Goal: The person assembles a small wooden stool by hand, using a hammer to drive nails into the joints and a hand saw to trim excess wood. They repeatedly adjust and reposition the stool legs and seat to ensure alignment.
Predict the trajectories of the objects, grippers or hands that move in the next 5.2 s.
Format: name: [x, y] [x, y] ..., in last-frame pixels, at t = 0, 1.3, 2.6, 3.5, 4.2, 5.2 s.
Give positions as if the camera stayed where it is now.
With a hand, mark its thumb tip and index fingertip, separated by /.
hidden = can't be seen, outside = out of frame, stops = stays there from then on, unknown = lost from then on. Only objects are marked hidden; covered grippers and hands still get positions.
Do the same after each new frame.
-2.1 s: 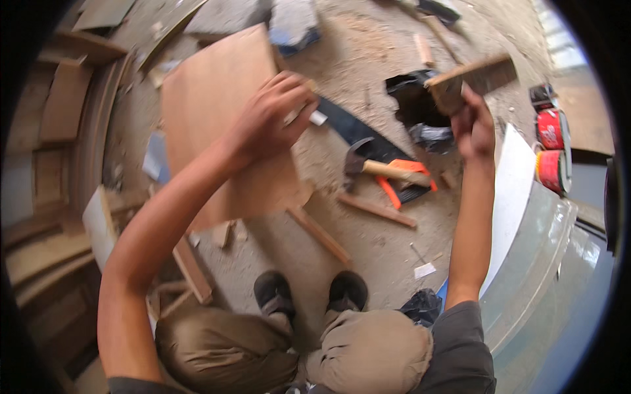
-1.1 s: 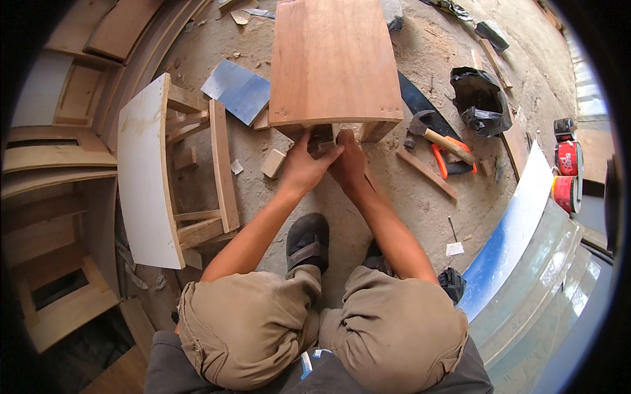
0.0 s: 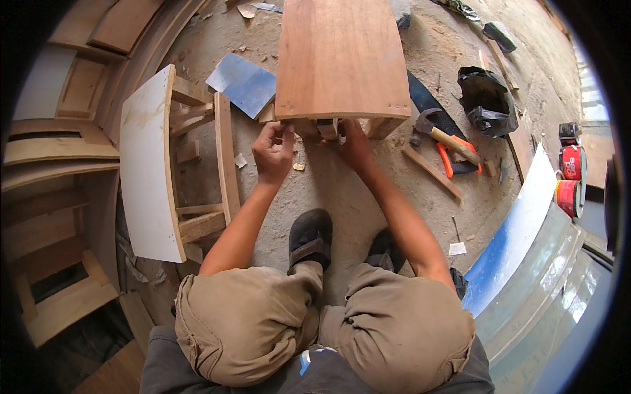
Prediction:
dark thick wooden block: [327, 129] [341, 131] [341, 127] stops
small pale wood block: [278, 141] [334, 150] [339, 150] [341, 149] [346, 146] [346, 143]
left hand: [294, 127]/[292, 130] [334, 155]/[318, 141] [345, 155]/[338, 136] [344, 156]/[342, 137] [345, 151]/[340, 133] [325, 115]/[316, 117]
right hand: [323, 142]/[338, 125] [338, 145]/[351, 122] [340, 141]/[352, 114] [348, 138]/[354, 114] [350, 140]/[355, 114] [384, 167]/[388, 159]

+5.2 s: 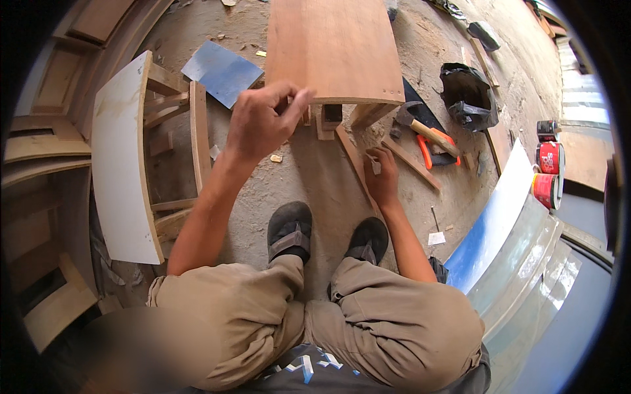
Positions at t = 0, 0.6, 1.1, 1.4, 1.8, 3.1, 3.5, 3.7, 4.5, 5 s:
small wooden stool: [333, 54] [330, 43] [331, 40] [339, 41] [338, 42] [328, 46] stops
small metal nail: hidden hidden hidden hidden [459, 103] [334, 81] [334, 83] [329, 88] [334, 94] [333, 95]
left hand: [309, 105]/[299, 107] [336, 133]/[339, 67] [332, 140]/[337, 69] [337, 141]/[343, 68] [336, 137]/[343, 67] [323, 102]/[332, 76] [328, 95]/[328, 79] [329, 92]/[320, 80] [331, 95]/[327, 79] [315, 80]/[321, 73]
right hand: [363, 158]/[367, 150] [440, 101]/[442, 97] [459, 104]/[461, 100] [464, 108]/[465, 107] [457, 102]/[459, 99] [341, 87]/[340, 79] [342, 88]/[339, 82] [338, 88]/[334, 81] [341, 97]/[340, 87] [340, 102]/[339, 94]

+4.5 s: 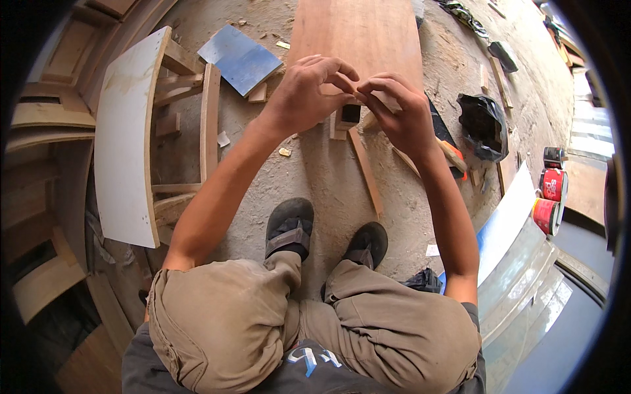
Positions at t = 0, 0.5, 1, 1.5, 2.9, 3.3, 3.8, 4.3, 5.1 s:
claw hammer with wooden handle: [446, 150] [446, 150] [446, 150] [446, 150] [446, 150] [446, 150] [432, 139] [434, 137] [462, 107]
small metal nail: [356, 94] [353, 96] [354, 97] [361, 87] [357, 77] [360, 90] stops
left hand: [353, 94]/[351, 77] [339, 77]/[345, 70] [342, 77]/[348, 72] [350, 89]/[349, 80] [358, 87]/[357, 69] stops
right hand: [363, 97]/[363, 88] [361, 103]/[362, 95] [365, 100]/[365, 93] [370, 86]/[370, 77] [370, 87]/[368, 75] [401, 151]/[409, 147] [420, 144]/[432, 132] [426, 138]/[436, 133] [443, 114]/[464, 99]

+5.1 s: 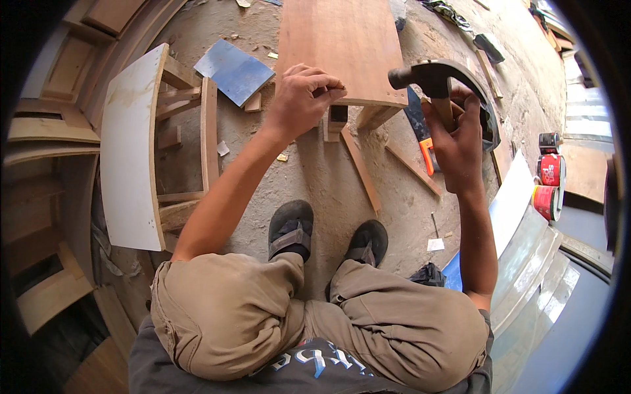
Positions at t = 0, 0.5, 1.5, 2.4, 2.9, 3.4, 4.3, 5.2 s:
claw hammer with wooden handle: [440, 97] [375, 72] [372, 75] [381, 80] [362, 85] [359, 81] [404, 75] [383, 120]
left hand: [342, 92]/[337, 87] [344, 94]/[341, 88] [342, 95]/[339, 88] [328, 100]/[336, 59] [319, 63]/[306, 76] stops
right hand: [425, 106]/[444, 90] [387, 95]/[395, 67] [381, 92]/[388, 76] [390, 92]/[395, 69] [389, 100]/[399, 77] [387, 108]/[395, 83] [401, 97]/[408, 83] [395, 116]/[392, 108]

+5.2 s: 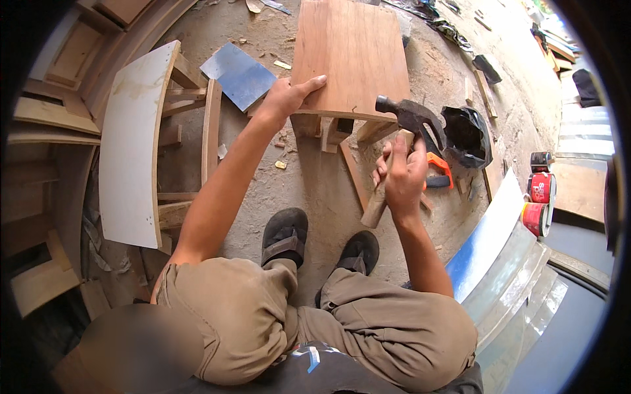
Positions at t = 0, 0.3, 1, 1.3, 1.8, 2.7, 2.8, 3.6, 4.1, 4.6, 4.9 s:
small wooden stool: [349, 63] [347, 63] [348, 60] [349, 60] [347, 62] [346, 62] [350, 62] [351, 61] [350, 44] [358, 29] [357, 29]
claw hammer with wooden handle: [402, 140] [391, 143] [416, 133] [419, 132] [418, 121] [460, 96] [417, 116] [404, 179] [406, 186] [407, 193] [407, 193]
left hand: [327, 77]/[314, 85] [323, 78]/[312, 85] [318, 80]/[308, 89] [318, 78]/[309, 84] [322, 79]/[311, 87] [321, 80]/[309, 89] [325, 79]/[312, 89] [316, 64]/[313, 75] [310, 16]/[312, 27] [307, 1]/[311, 15] [310, 1]/[313, 13]
right hand: [396, 132]/[393, 124] [387, 131]/[384, 134] [388, 141]/[402, 116] [390, 142]/[409, 109] [388, 149]/[398, 112] [420, 135]/[430, 86] [388, 139]/[395, 101] [391, 186]/[401, 163] [372, 144]/[379, 128] [370, 33]/[364, 27] [371, 32]/[360, 29]

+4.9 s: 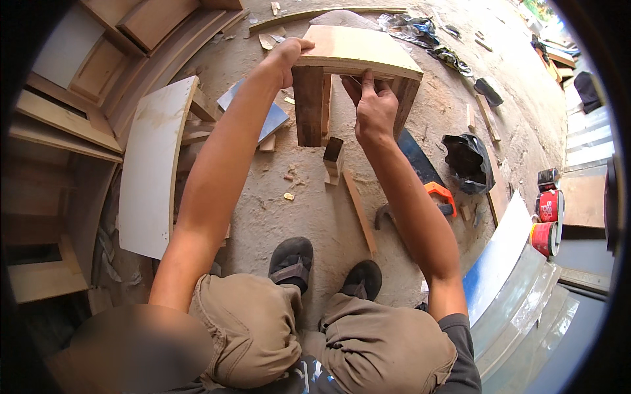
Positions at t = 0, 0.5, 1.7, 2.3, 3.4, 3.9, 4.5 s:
small wooden stool: [353, 69] [350, 69] [346, 61] [345, 60] [341, 49] [340, 46] [344, 54]
left hand: [313, 42]/[317, 53] [289, 25]/[319, 38] [316, 88]/[291, 64] [315, 88]/[289, 63] [317, 78]/[274, 34] [311, 73]/[276, 29] [312, 73]/[285, 28]
right hand: [365, 71]/[357, 68] [378, 95]/[405, 80] [363, 116]/[402, 89] [368, 118]/[402, 86] [358, 109]/[404, 81] [360, 105]/[402, 75] [419, 103]/[399, 101]

